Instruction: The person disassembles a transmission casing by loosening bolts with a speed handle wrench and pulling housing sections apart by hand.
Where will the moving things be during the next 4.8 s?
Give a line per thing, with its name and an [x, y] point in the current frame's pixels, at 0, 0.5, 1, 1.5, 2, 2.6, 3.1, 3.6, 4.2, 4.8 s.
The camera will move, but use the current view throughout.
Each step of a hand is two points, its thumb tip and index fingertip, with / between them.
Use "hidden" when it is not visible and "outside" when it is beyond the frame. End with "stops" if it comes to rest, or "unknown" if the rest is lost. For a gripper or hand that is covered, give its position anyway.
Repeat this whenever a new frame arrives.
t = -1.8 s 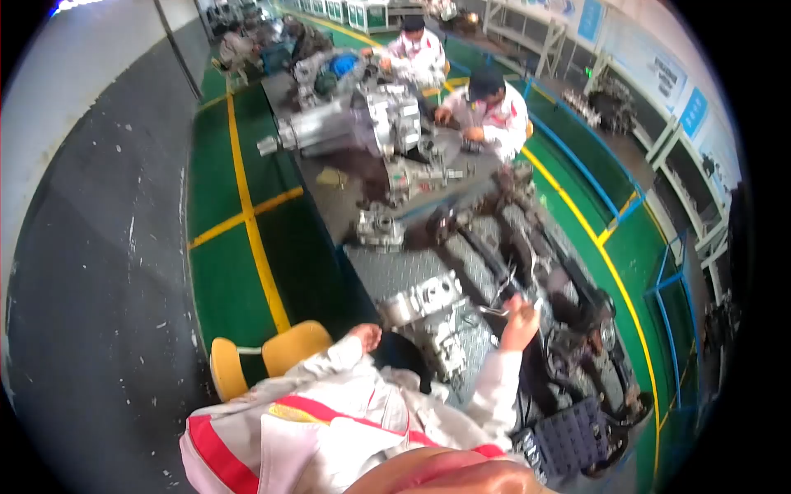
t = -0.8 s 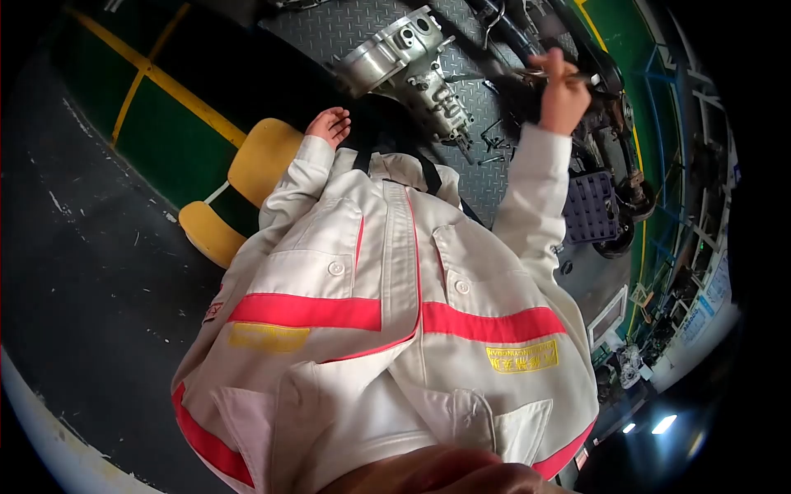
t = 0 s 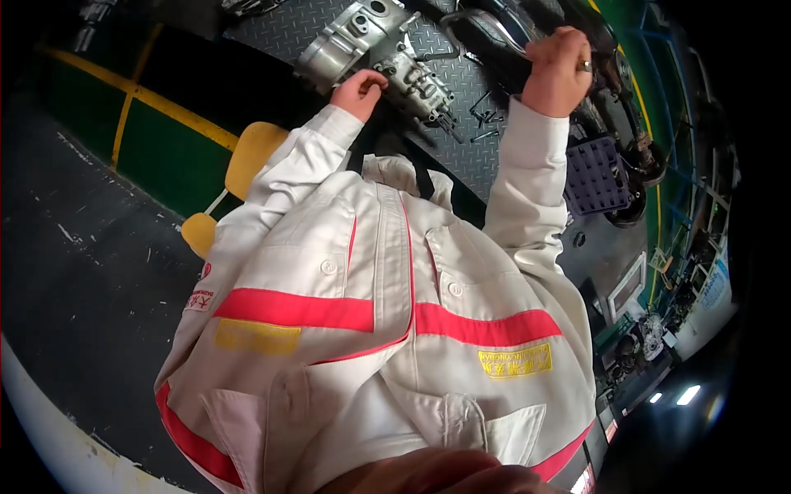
chrome speed handle wrench: [507, 40] [544, 178] [546, 194] [585, 185] [549, 5] outside outside outside outside outside
small dark socket: hidden hidden hidden [417, 79] [331, 115] [272, 76] hidden hidden outside hidden
left hand: [377, 88]/[384, 82] [433, 58]/[431, 52] [478, 74]/[475, 61] [438, 76]/[423, 71] [340, 107]/[338, 97] [280, 67]/[291, 58] [262, 68]/[272, 61] outside outside [276, 64]/[283, 55]
right hand: [575, 34]/[556, 32] [556, 168]/[548, 168] [552, 186]/[549, 185] [606, 185]/[597, 180] [610, 13]/[594, 4] outside outside outside outside outside

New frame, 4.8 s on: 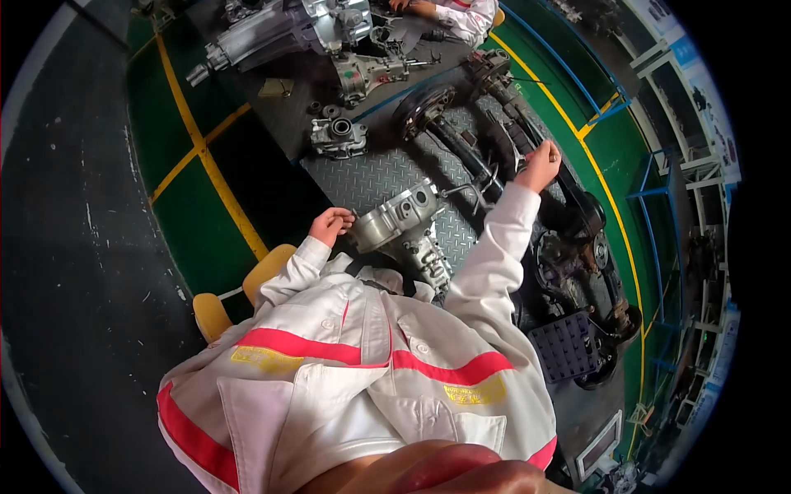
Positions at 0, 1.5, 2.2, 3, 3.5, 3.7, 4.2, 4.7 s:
chrome speed handle wrench: [497, 174] [482, 164] [482, 175] [481, 162] [480, 158] [478, 163] [486, 176] [492, 170]
left hand: [342, 218]/[349, 214] [352, 225]/[359, 221] [352, 227]/[359, 223] [349, 228]/[356, 223] [347, 229]/[354, 224] [351, 229]/[358, 224] stops
right hand: [537, 138]/[534, 137] [504, 137]/[501, 139] [498, 140]/[495, 146] [501, 139]/[498, 144] [504, 141]/[503, 144] [502, 138]/[503, 139] [509, 136]/[511, 136] [511, 139]/[512, 142]

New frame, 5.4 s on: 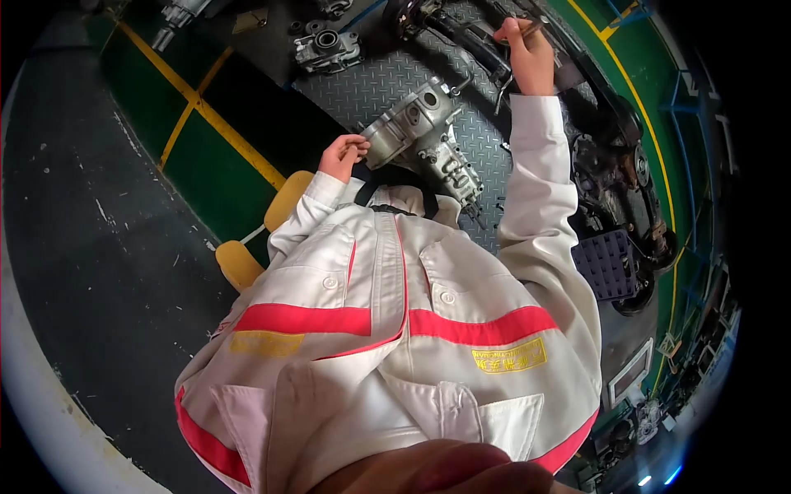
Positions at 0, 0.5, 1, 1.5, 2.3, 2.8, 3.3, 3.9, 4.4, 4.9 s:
chrome speed handle wrench: [501, 56] [524, 69] [558, 232] [581, 229] [583, 243] [571, 259] [566, 267] [574, 243] [373, 141] [292, 161]
small dark socket: hidden hidden hidden hidden [516, 136] [551, 158] [512, 177] hidden hidden hidden
dark steel bolt: hidden hidden hidden hidden [523, 138] [557, 148] [520, 183] hidden hidden hidden
left hand: [355, 146]/[363, 139] [382, 115]/[390, 110] [462, 96]/[463, 86] [457, 100]/[455, 87] [517, 133]/[515, 128] [548, 153]/[555, 151] [515, 190]/[512, 177] [419, 119]/[424, 124] [290, 173]/[290, 166] [331, 166]/[333, 161]
right hand: [513, 17]/[506, 20] [577, 64]/[566, 63] [574, 220]/[568, 218] [597, 231]/[591, 227] [598, 241]/[593, 237] [588, 259]/[583, 255] [582, 266]/[577, 262] [608, 247]/[601, 240] [448, 95]/[430, 86] [312, 136]/[315, 128]

